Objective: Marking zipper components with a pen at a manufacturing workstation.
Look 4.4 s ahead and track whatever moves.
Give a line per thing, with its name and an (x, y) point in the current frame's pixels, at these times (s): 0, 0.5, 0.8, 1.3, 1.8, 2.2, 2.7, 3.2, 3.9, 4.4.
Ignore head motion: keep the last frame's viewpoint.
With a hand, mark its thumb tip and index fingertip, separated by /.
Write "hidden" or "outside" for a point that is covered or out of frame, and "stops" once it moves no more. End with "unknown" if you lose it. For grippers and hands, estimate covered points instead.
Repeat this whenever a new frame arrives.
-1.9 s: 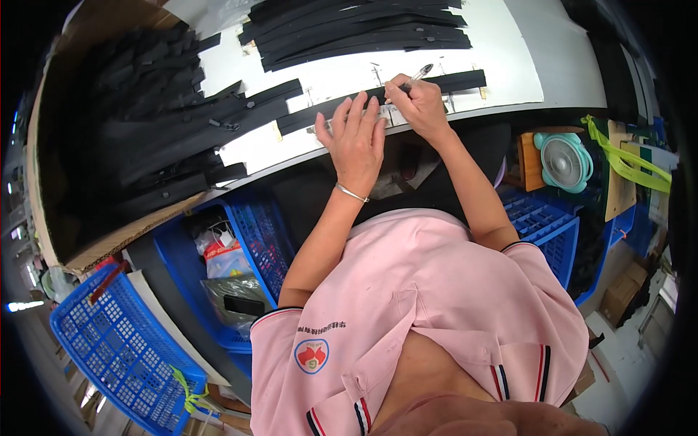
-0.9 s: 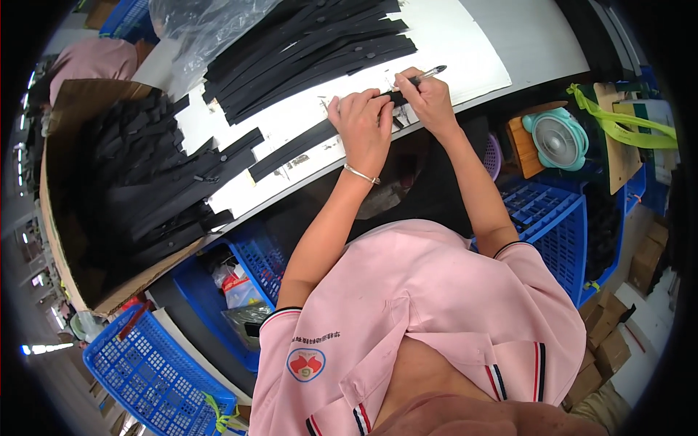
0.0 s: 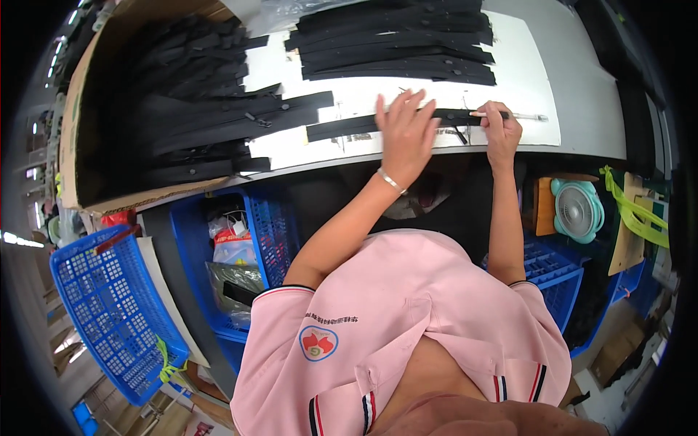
pen: (509, 116) (474, 108) (474, 98) (445, 152) (457, 150) (481, 153) (493, 150) (492, 149) (495, 150) (405, 116)
black zipper strip: (404, 120) (393, 99) (390, 82) (395, 89) stops
black zipper strip: hidden (235, 121) (222, 129) (355, 129) (372, 118) (392, 119) (400, 119) stops
left hand: (433, 123)/(434, 107) (272, 127)/(273, 114) (288, 122)/(291, 111) (417, 128)/(417, 117) (304, 78)/(302, 65) (363, 146)/(353, 124) (344, 125)/(323, 102) (347, 124)/(325, 104) (360, 155)/(336, 127) (362, 153)/(335, 127)
right hand: (488, 105)/(480, 108) (444, 99)/(463, 85) (446, 78)/(465, 67) (434, 136)/(437, 118) (447, 134)/(451, 117) (471, 136)/(477, 118) (487, 127)/(488, 113) (488, 125)/(489, 114) (489, 126)/(489, 115) (369, 112)/(361, 108)

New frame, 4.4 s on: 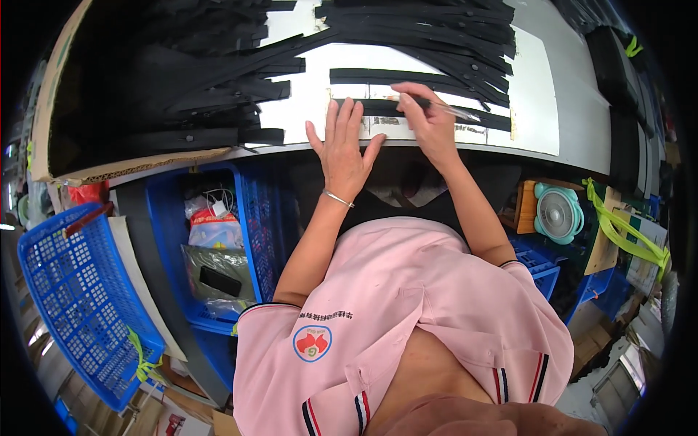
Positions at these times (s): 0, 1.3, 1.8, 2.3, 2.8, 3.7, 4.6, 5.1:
pen: (438, 108) (401, 107) (469, 106) (460, 108) (457, 109) (513, 116) (501, 116) (500, 119)
left hand: (380, 137)/(359, 106) (381, 139)/(361, 108) (378, 140)/(356, 108) (427, 143)/(422, 115) unknown
right hand: (404, 97)/(394, 92) (378, 110)/(376, 110) (447, 97)/(443, 103) (440, 101)/(438, 103) (437, 106)/(436, 111) (495, 105)/(487, 109) (487, 107)/(483, 108) (486, 113)/(482, 119)

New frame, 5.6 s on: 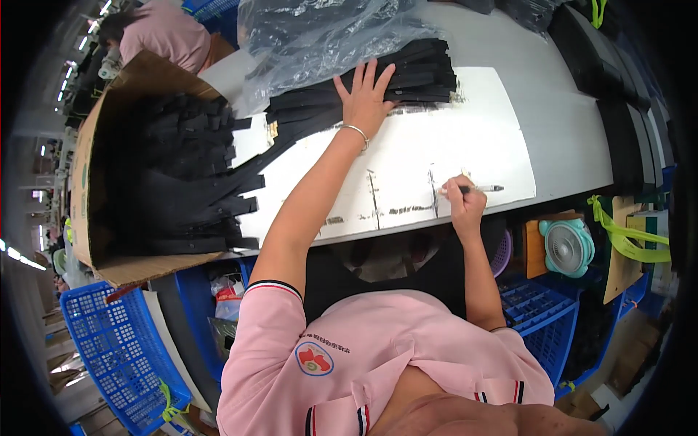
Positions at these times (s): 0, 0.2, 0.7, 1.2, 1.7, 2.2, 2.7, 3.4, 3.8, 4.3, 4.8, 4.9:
pen: (472, 190) (470, 193) (457, 201) (395, 84) hidden hidden hidden hidden hidden (377, 88) (304, 172) (309, 171)
stack of black zipper strips: (362, 92) (356, 73) (360, 62) (358, 59) (344, 34) (328, 0) outside outside (311, 10) hidden hidden hidden
clear plastic bag of zippers: (327, 38) (327, 38) (327, 38) (325, 13) (301, 7) (296, 11) (300, 17) (297, 23) (306, 37) (313, 40) (343, 31) (343, 31)
black zipper strip: (224, 183) (224, 183) (224, 183) (224, 183) (224, 183) (224, 183) (224, 183) (224, 183) (224, 183) (224, 183) (211, 195) (217, 194)
left hand: (398, 103)/(392, 65) (380, 74)/(383, 42) (383, 67)/(378, 31) (338, 24)/(350, 27) (339, 14)/(358, 19) (348, 17)/(368, 17) (360, 19)/(377, 21) (359, 18)/(381, 27) (360, 13)/(382, 31) (367, 17)/(385, 42) (289, 200)/(290, 191) (278, 217)/(277, 210)
right hand: (450, 181)/(447, 189) (448, 184)/(444, 190) (441, 185)/(442, 182) (386, 98)/(377, 74) (343, 39)/(327, 24) (338, 2)/outside outside (339, 6)/outside (332, 27)/(317, 6) (363, 100)/(353, 83) (295, 165)/(285, 157) (311, 172)/(299, 167)

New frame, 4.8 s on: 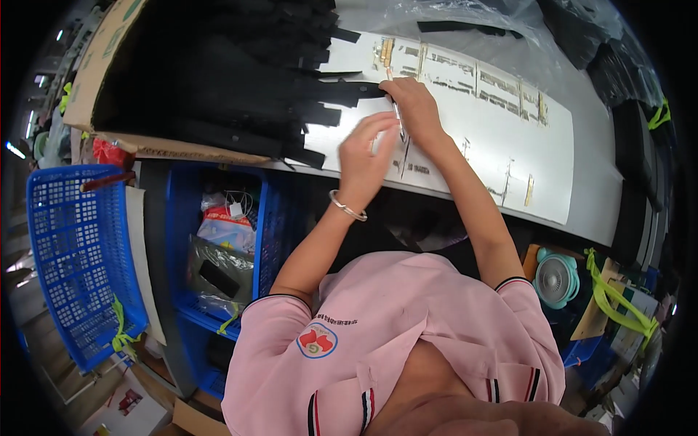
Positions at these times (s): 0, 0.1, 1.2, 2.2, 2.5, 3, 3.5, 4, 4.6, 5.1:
pen: (397, 111) (405, 112) (465, 189) (464, 188) (473, 197) (504, 213) (515, 212) (449, 147) (441, 152) (434, 153)
black zipper strip: (292, 87) (306, 87) (431, 154) (436, 152) (434, 159) (455, 163) stops
left hand: (395, 129)/(397, 121) (371, 142)/(370, 134) (407, 169)/(404, 131) (404, 168)/(403, 134) (406, 180)/(410, 148) (419, 190)/(417, 153) (400, 180)/(394, 145) (405, 182)/(397, 147) stops
right hand: (390, 100)/(385, 88) (406, 114)/(398, 104) (464, 176)/(480, 172) (466, 175)/(480, 174) (470, 186)/(485, 180) (503, 197)/(516, 188) (511, 193)/(522, 183) (421, 140)/(418, 139) (416, 143)/(417, 140) (411, 149)/(411, 152)

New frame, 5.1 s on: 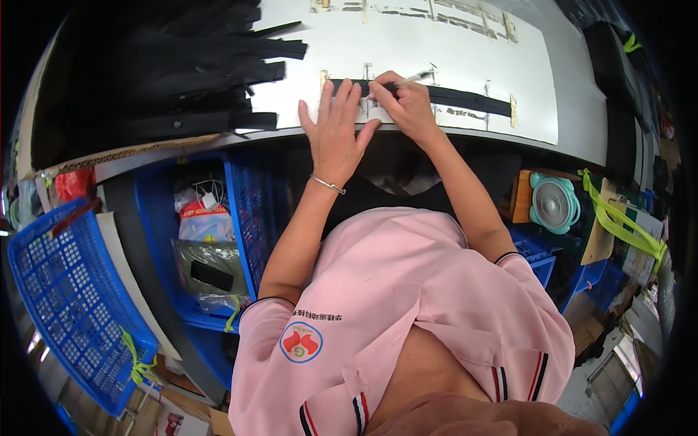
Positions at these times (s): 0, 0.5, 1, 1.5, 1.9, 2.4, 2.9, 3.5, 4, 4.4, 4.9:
pen: (399, 85) (468, 87) (462, 87) (459, 89) (456, 90) (511, 98) (511, 99) (506, 100) (517, 105) (525, 108) (523, 110)
black zipper strip: (428, 94) (428, 94) (428, 94) (428, 94) (428, 94) (428, 94) (428, 94) (428, 94) (425, 94) (421, 57) (425, 56)
left hand: (375, 123)/(358, 89) (372, 123)/(353, 89) (404, 124)/(394, 91) (419, 101)/(419, 96) (417, 102)/(417, 96) (415, 99)/(414, 96) (464, 103)/(465, 97) (471, 105)/(474, 101) (468, 110)/(472, 99) (453, 74)/(452, 57) (272, 38)/(269, 35)
right hand: (372, 86)/(374, 89) (443, 79)/(442, 81) (438, 81)/(438, 84) (436, 81)/(436, 84) (435, 86)/(433, 91) (487, 87)/(479, 89) (493, 87)/(486, 92) (489, 92)/(483, 97) (498, 96)/(491, 100) (510, 91)/(503, 86) (506, 89)/(500, 83)

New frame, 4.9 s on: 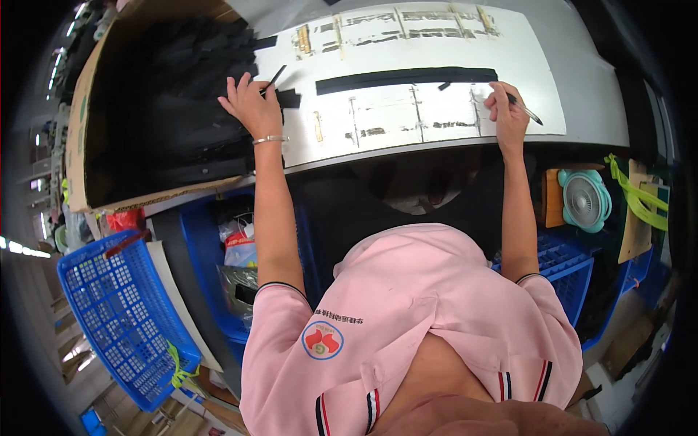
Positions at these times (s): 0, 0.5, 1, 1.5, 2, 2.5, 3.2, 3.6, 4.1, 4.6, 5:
pen: (518, 106) (487, 135) (496, 149) (497, 143) (389, 100) (387, 105) (412, 102) (452, 98) (445, 98) (446, 101) (460, 103)
black zipper strip: (224, 104) (376, 103) (410, 111) stops
left hand: (272, 87)/(269, 85) (435, 127)/(435, 110) (395, 143)/(378, 113) (374, 149)/(350, 121) (378, 147)/(353, 120) (379, 147)/(351, 118) (378, 149)/(351, 120) (377, 149)/(349, 122) (409, 134)/(401, 110) (410, 119)/(408, 115) (409, 120)/(408, 116)
right hand: (496, 88)/(490, 83) (471, 106)/(474, 96) (493, 125)/(495, 112) (486, 115)/(485, 100) (364, 106)/(365, 108) (365, 107)/(364, 105) (384, 107)/(380, 112) (428, 94)/(426, 98) (423, 96)/(423, 100) (421, 102)/(421, 107) (436, 104)/(432, 112)

